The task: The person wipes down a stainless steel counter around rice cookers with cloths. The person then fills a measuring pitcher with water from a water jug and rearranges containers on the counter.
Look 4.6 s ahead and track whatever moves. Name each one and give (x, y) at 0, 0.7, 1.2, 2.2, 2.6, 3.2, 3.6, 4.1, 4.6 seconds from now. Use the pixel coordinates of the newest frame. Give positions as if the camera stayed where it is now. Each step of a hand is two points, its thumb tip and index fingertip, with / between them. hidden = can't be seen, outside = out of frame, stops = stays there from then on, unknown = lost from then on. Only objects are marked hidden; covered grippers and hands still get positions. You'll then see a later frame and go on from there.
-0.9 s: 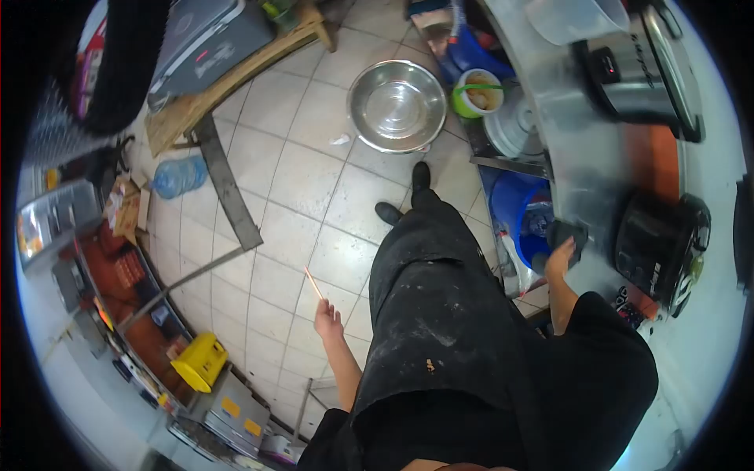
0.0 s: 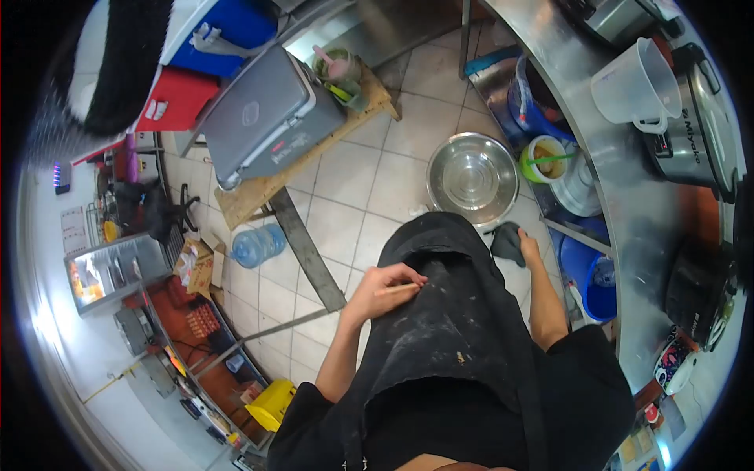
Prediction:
thin wooden stick: (401, 287) (264, 87) (236, 75) hidden hidden hidden hidden hidden hidden
dark gray cloth: (507, 243) (483, 234) (428, 170) (341, 82) (372, 100) (475, 181) (477, 178) (531, 200) (461, 326)
clear plastic measuring pitcher: (636, 85) (636, 85) (636, 85) (636, 85) (636, 85) (636, 85) (640, 86) (589, 30) (582, 21)
left hand: (416, 287)/(417, 281) (264, 106)/(263, 105) (228, 83)/(230, 84) (337, 83)/(348, 77) (372, 106)/(382, 88) (477, 179)/(478, 170) (481, 178)/(476, 167) (532, 205)/(517, 192) (464, 332)/(450, 330)
right hand: (519, 228)/(520, 242) (486, 223)/(487, 235) (428, 165)/(438, 181) (364, 102)/(371, 103) (410, 316)/(406, 319) (570, 229)/(566, 230) (652, 113)/(673, 118) (617, 56)/(629, 47) (539, 164)/(536, 168)

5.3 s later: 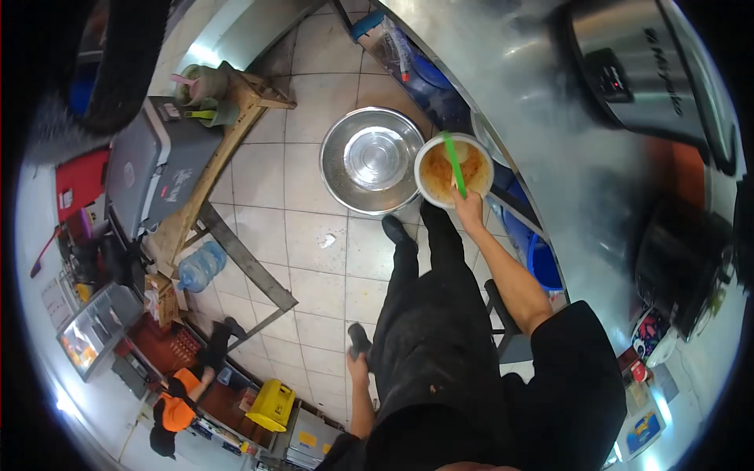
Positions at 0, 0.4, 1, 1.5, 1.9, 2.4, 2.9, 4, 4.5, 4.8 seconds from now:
dark gray cloth: (359, 341) (332, 306) (341, 215) (387, 183) (399, 169) (421, 173) (412, 221) (527, 157) stops
lime green bucket with white rim: (454, 171) (464, 232) (565, 88) (566, 44) (559, 38) (552, 47) stops
left hand: (364, 353)/(353, 345) (333, 314)/(320, 305) (339, 228)/(334, 212) (385, 189)/(379, 177) (395, 177)/(388, 166) (421, 193)/(407, 171) (322, 290)/(322, 282) (346, 384)/(350, 383) (245, 360)/(242, 354) (272, 301)/(270, 296)
right hand: (454, 186)/(457, 195) (554, 282)/(546, 278) (672, 92)/(666, 75) (664, 57)/(641, 34) (603, 94)/(602, 43) (511, 228)/(505, 175) (406, 235)/(412, 203) (518, 172)/(540, 163) (519, 182)/(534, 169) (522, 182)/(538, 166)

